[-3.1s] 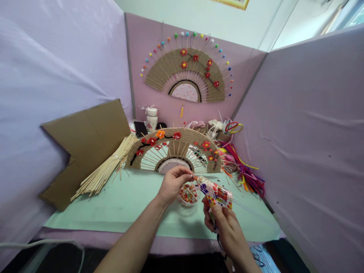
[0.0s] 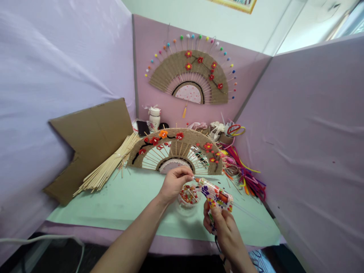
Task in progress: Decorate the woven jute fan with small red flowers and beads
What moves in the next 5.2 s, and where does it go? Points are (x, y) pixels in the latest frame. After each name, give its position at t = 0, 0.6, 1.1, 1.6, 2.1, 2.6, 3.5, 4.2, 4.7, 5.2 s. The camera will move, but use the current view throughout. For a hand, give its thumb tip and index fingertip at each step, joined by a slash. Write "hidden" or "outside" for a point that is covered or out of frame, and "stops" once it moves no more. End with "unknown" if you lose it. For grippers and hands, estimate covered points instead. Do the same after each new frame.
floral patterned hot glue gun: (216, 194) (218, 194) (217, 194) (216, 194) (216, 195) (216, 195) (239, 193) (230, 196) (223, 198) (224, 198)
small white bead: (193, 177) (193, 176) (193, 176) (193, 177) (193, 177) (193, 177) (177, 137) (177, 122) stops
left hand: (196, 177)/(192, 177) (195, 177)/(191, 177) (195, 177)/(192, 177) (195, 178)/(192, 177) (196, 178)/(192, 177) (196, 177)/(192, 177) (178, 138)/(175, 139) (178, 121)/(176, 121) stops
right hand: (212, 203)/(205, 214) (214, 203)/(207, 215) (212, 203)/(208, 216) (212, 203)/(205, 214) (212, 202)/(201, 209) (212, 203)/(201, 209) (235, 200)/(229, 209) (231, 204)/(230, 197) (226, 206)/(225, 198) (228, 206)/(226, 197)

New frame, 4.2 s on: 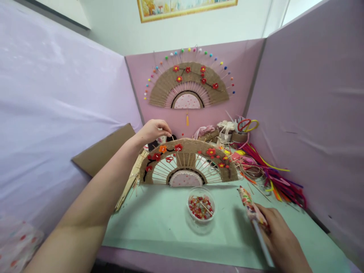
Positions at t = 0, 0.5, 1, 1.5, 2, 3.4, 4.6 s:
floral patterned hot glue gun: (250, 206) (244, 209) (244, 209) (245, 209) (244, 209) (245, 209) (237, 216)
right hand: (252, 217)/(251, 208) (250, 219)/(247, 208) (251, 219)/(248, 207) (251, 219)/(249, 207) (250, 219)/(248, 207) (250, 219)/(248, 208) (245, 225)/(239, 210)

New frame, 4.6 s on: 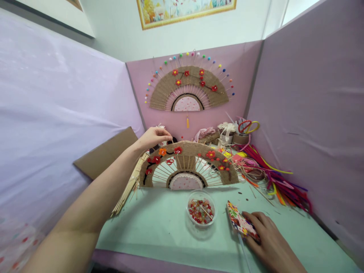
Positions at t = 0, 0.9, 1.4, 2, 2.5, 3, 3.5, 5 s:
floral patterned hot glue gun: (238, 221) (238, 220) (238, 220) (239, 220) (250, 216) stops
left hand: (173, 138)/(171, 140) (172, 138)/(173, 138) (172, 138)/(173, 137) (166, 129)/(166, 125) (172, 181)/(174, 178) (162, 139)/(167, 137) (171, 137)/(172, 138) (171, 137)/(171, 138)
right hand: (247, 230)/(240, 214) (247, 230)/(241, 215) (247, 229)/(240, 215) (247, 230)/(241, 215) (254, 229)/(247, 220) stops

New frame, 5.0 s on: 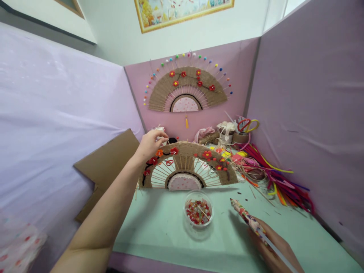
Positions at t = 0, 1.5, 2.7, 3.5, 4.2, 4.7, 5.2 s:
floral patterned hot glue gun: (246, 215) (245, 216) (240, 220) (238, 222) stops
right hand: (251, 229)/(244, 219) (250, 228)/(243, 217) (248, 230)/(241, 216) (205, 162)/(205, 151) (183, 145)/(183, 145) stops

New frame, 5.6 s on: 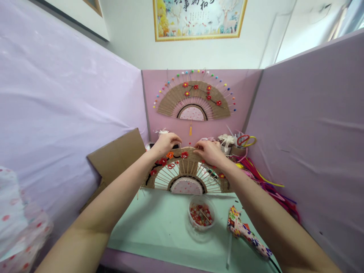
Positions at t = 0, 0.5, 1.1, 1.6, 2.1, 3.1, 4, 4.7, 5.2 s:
floral patterned hot glue gun: (239, 225) (239, 225) (239, 225) (239, 225) (239, 225) (239, 225) (240, 224) (262, 220) (263, 221)
left hand: (179, 142)/(182, 144) (179, 142)/(182, 144) (178, 142)/(182, 141) (179, 142)/(181, 144) (179, 142)/(181, 144) (165, 186)/(168, 183) (200, 205)/(199, 210) (195, 210)/(193, 216) (199, 207)/(196, 211)
right hand: (195, 150)/(194, 150) (195, 150)/(194, 150) (195, 150)/(194, 150) (195, 150)/(194, 150) (194, 150)/(194, 150) (248, 210)/(247, 200) (242, 234)/(242, 221) (265, 232)/(259, 221) (266, 232)/(260, 221)

